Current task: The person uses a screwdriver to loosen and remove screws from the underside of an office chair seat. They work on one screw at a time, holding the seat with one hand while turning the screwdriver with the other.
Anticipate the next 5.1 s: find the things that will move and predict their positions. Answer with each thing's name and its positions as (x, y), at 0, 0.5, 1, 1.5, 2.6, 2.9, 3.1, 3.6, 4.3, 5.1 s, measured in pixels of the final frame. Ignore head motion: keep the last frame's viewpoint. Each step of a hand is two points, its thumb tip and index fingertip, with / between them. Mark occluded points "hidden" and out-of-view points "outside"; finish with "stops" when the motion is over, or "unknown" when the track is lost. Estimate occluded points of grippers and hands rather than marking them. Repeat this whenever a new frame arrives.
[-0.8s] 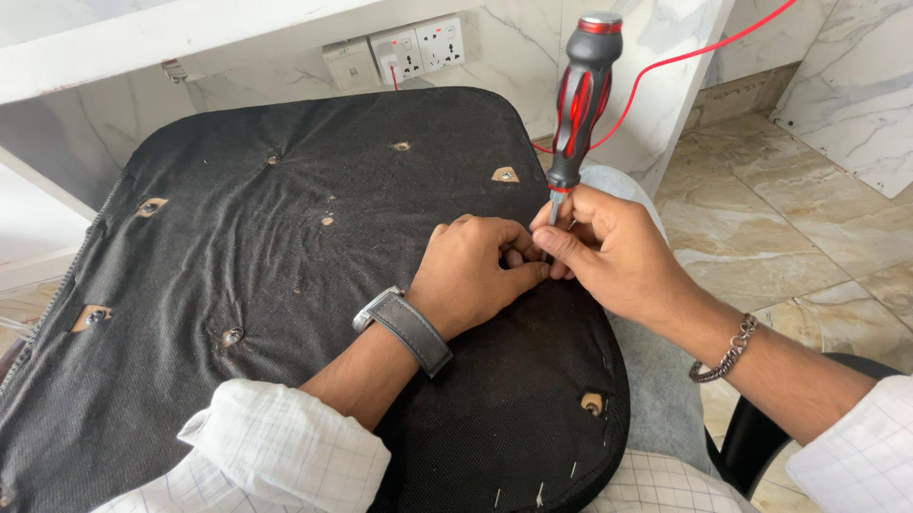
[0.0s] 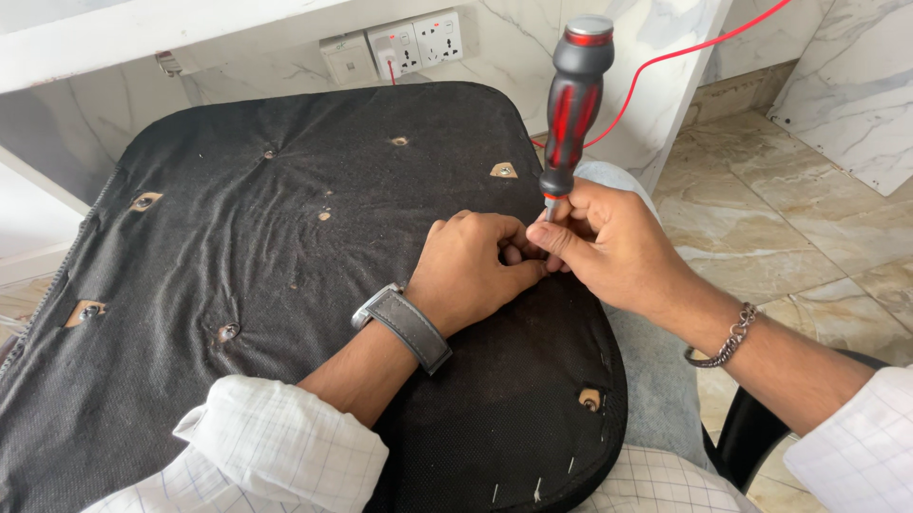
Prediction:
red and black screwdriver: (571, 123) (556, 136) (565, 126) (583, 130) (566, 130) (577, 125) (560, 133) (539, 118) (565, 133) (540, 124)
right hand: (533, 228)/(537, 227) (525, 243)/(547, 244) (529, 234)/(544, 234) (531, 234)/(544, 237) (530, 236)/(539, 234) (541, 236)/(525, 238) (524, 242)/(539, 241) (534, 235)/(537, 242) (534, 244)/(531, 223) (529, 249)/(528, 251)

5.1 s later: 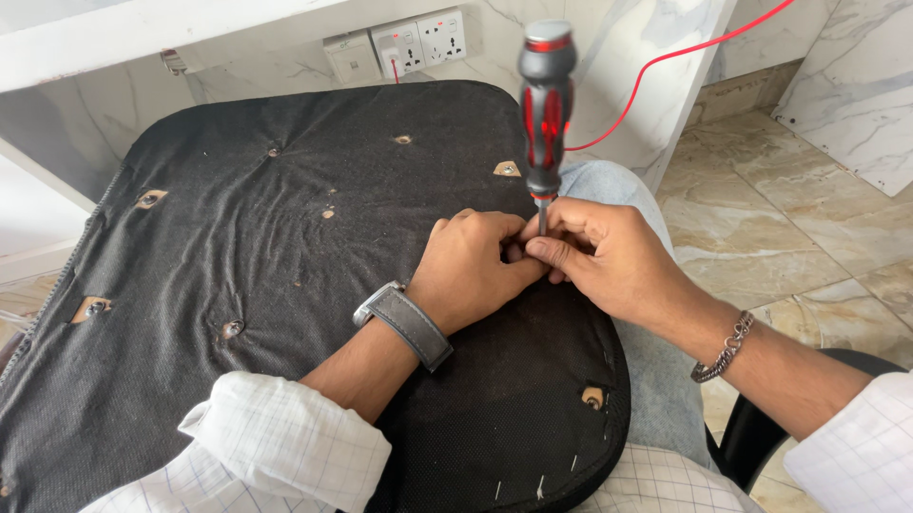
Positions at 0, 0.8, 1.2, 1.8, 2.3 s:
red and black screwdriver: (545, 123) (546, 118) (657, 151) (645, 136) (638, 123)
right hand: (533, 247)/(532, 249) (532, 250)/(537, 250) (551, 217)/(545, 262) (562, 208)/(560, 256) (557, 209)/(559, 250)

